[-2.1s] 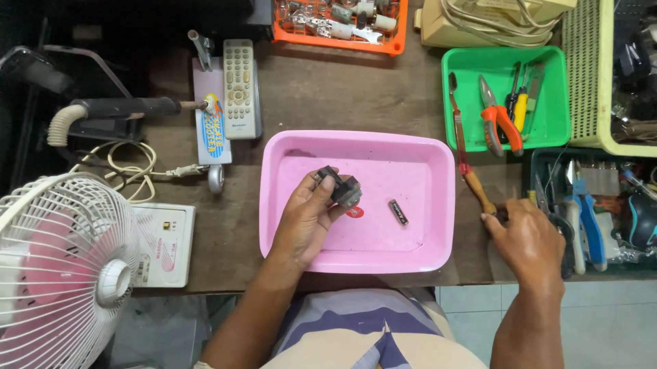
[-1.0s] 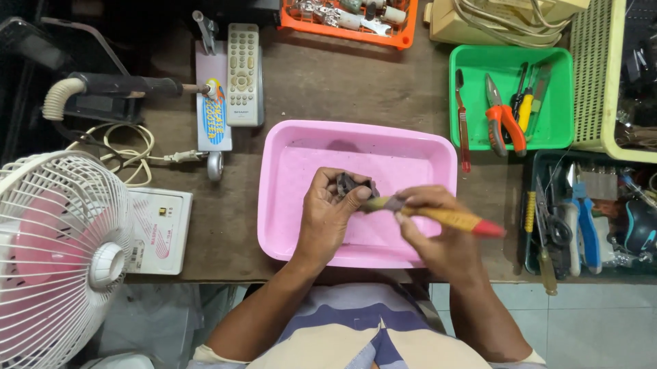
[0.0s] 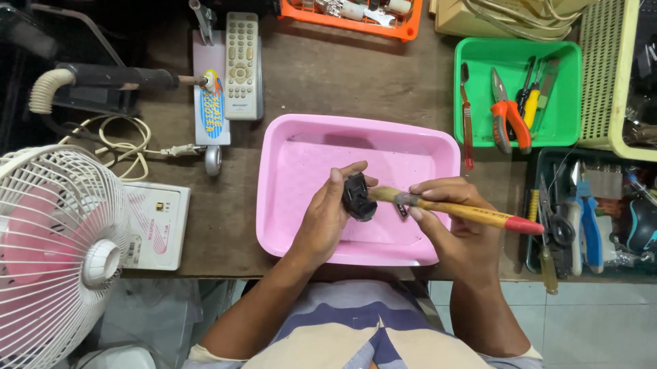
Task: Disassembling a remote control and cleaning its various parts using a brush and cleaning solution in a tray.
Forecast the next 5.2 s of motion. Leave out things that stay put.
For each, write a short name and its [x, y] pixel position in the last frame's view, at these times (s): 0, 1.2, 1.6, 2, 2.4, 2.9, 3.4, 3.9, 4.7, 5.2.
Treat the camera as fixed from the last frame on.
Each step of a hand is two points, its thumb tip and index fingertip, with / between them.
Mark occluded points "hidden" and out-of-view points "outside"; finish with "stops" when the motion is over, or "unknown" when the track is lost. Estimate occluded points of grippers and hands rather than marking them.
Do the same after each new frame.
black push-button switch with red cap: [358, 197] [360, 206] [360, 199] [361, 199] [377, 197] [376, 199] [377, 204] [370, 199] [362, 200] [364, 197]
wooden paintbrush with red tip: [457, 210] [451, 195] [476, 208] [460, 186] [406, 195] [416, 193] [451, 183] [445, 202] [451, 208] [435, 203]
left hand: [332, 172]/[362, 164] [355, 181]/[375, 167] [371, 216]/[357, 154] [372, 215]/[352, 148] [377, 209]/[375, 157] [373, 220]/[368, 180] [373, 221]/[376, 183] [366, 220]/[365, 180] [362, 219]/[354, 159] [361, 215]/[356, 162]
right hand: [411, 209]/[426, 200] [409, 179]/[418, 172] [418, 204]/[428, 191] [420, 184]/[427, 177] [391, 202]/[384, 202] [405, 196]/[396, 194] [408, 186]/[407, 171] [400, 210]/[392, 199] [408, 208]/[396, 197] [403, 198]/[392, 191]

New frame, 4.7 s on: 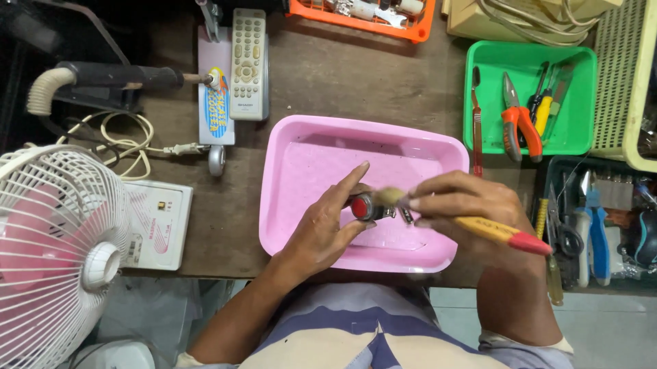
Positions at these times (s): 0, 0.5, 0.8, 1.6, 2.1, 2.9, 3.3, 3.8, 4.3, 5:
black push-button switch with red cap: [371, 207] [372, 204] [368, 198] [370, 195] [371, 209] [373, 187] [377, 188] [377, 198] [378, 201] [367, 198]
wooden paintbrush with red tip: [464, 221] [447, 214] [439, 234] [465, 232] [471, 241] [508, 189] [497, 216] [462, 221] [473, 220] [491, 240]
silver threaded ring: [362, 207] [363, 205] [359, 202] [357, 204] [355, 211] hidden hidden [371, 191] [374, 183] [379, 193]
left hand: [369, 226]/[363, 164] [368, 222]/[366, 168] [367, 216]/[369, 173] [366, 213]/[366, 186] [369, 226]/[365, 192] [359, 177]/[358, 183] [369, 180]/[363, 180] [382, 206]/[375, 183] [376, 204]/[376, 181] [359, 211]/[363, 184]
right hand: [419, 218]/[407, 208] [413, 207]/[403, 201] [400, 228]/[397, 222] [421, 221]/[422, 215] [436, 217]/[430, 215] [472, 182]/[465, 171] [457, 200]/[459, 186] [426, 204]/[428, 194] [434, 205]/[436, 193] [449, 218]/[454, 210]

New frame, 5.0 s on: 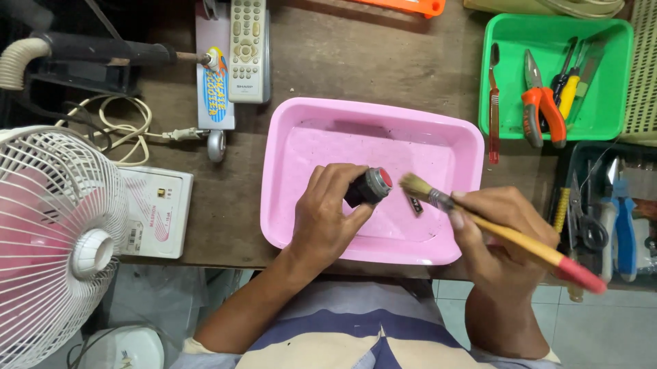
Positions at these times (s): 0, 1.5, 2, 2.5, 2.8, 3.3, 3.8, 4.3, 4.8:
black push-button switch with red cap: [368, 187] [364, 191] [363, 190] [376, 194] [378, 200] [382, 210] [379, 206] [373, 177] [367, 171]
wooden paintbrush with red tip: [501, 232] [453, 225] [494, 182] [487, 193] [481, 202] [481, 202] [481, 202] hidden hidden
silver threaded ring: [381, 181] [373, 180] [371, 181] [386, 192] [390, 200] [392, 210] [391, 206] [388, 176] [388, 169]
left hand: [360, 201]/[364, 171] [366, 201]/[358, 179] [371, 201]/[354, 182] [366, 197]/[380, 197] [369, 200]/[386, 197] [369, 206]/[386, 214] [369, 200]/[386, 205] [368, 169]/[380, 164] [373, 191]/[376, 152]
right hand: [455, 207]/[461, 199] [414, 215]/[413, 211] [472, 197]/[512, 220] [476, 191]/[471, 182] [392, 215]/[401, 179] [386, 230]/[393, 191] [392, 219]/[389, 185] [390, 190]/[390, 156] [391, 182]/[389, 158]

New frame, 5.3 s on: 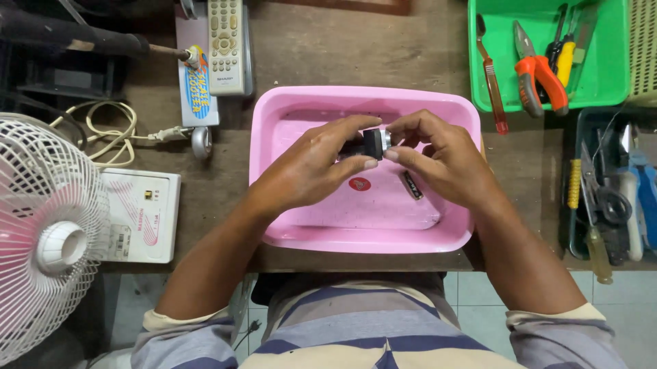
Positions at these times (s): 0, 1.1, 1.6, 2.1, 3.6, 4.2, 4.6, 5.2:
small black battery: [412, 186] hidden [428, 220] [430, 218] [283, 317] hidden hidden hidden
silver threaded ring: [385, 142] [371, 144] [374, 148] stops
left hand: [374, 161]/[381, 117] [354, 159]/[363, 128] [356, 161]/[365, 132] [351, 171]/[363, 151] [276, 330]/[311, 305] [154, 284]/[151, 278] [155, 276]/[154, 273] [107, 298]/[111, 289]
right hand: [391, 151]/[391, 129] [410, 190]/[419, 183] [434, 202]/[444, 200] [442, 200]/[445, 188] [465, 179]/[466, 174] [471, 169]/[470, 168] [477, 170]/[477, 166] [478, 165]/[477, 163]

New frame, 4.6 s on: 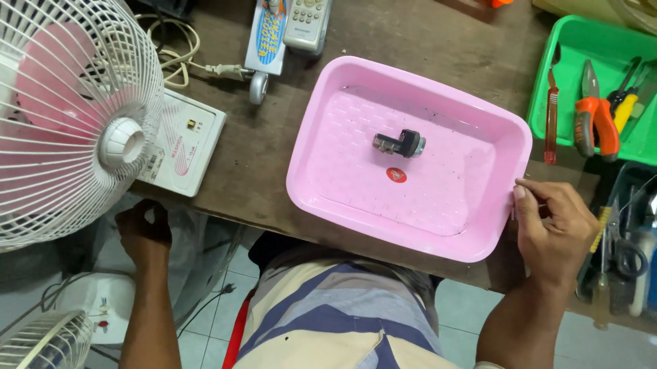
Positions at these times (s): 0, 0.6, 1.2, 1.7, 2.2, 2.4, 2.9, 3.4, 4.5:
black push-button switch with red cap: [400, 144] [400, 144] [400, 144] [400, 144] [400, 144] [400, 144] [400, 144] [400, 144] [413, 135]
left hand: [159, 210]/[159, 206] [110, 216]/[115, 209] [98, 231]/[119, 214] [152, 232]/[127, 221] [114, 222]/[119, 223] [140, 235]/[132, 241] [140, 230]/[126, 222] [142, 236]/[142, 240] [407, 151]/[422, 124]
right hand: [521, 186]/[522, 182] [523, 181]/[523, 180] [520, 180]/[521, 178] [520, 181]/[520, 178] [522, 181]/[522, 179] [523, 181]/[523, 179] [524, 182]/[524, 180] [527, 181]/[528, 176] [445, 150]/[448, 127]

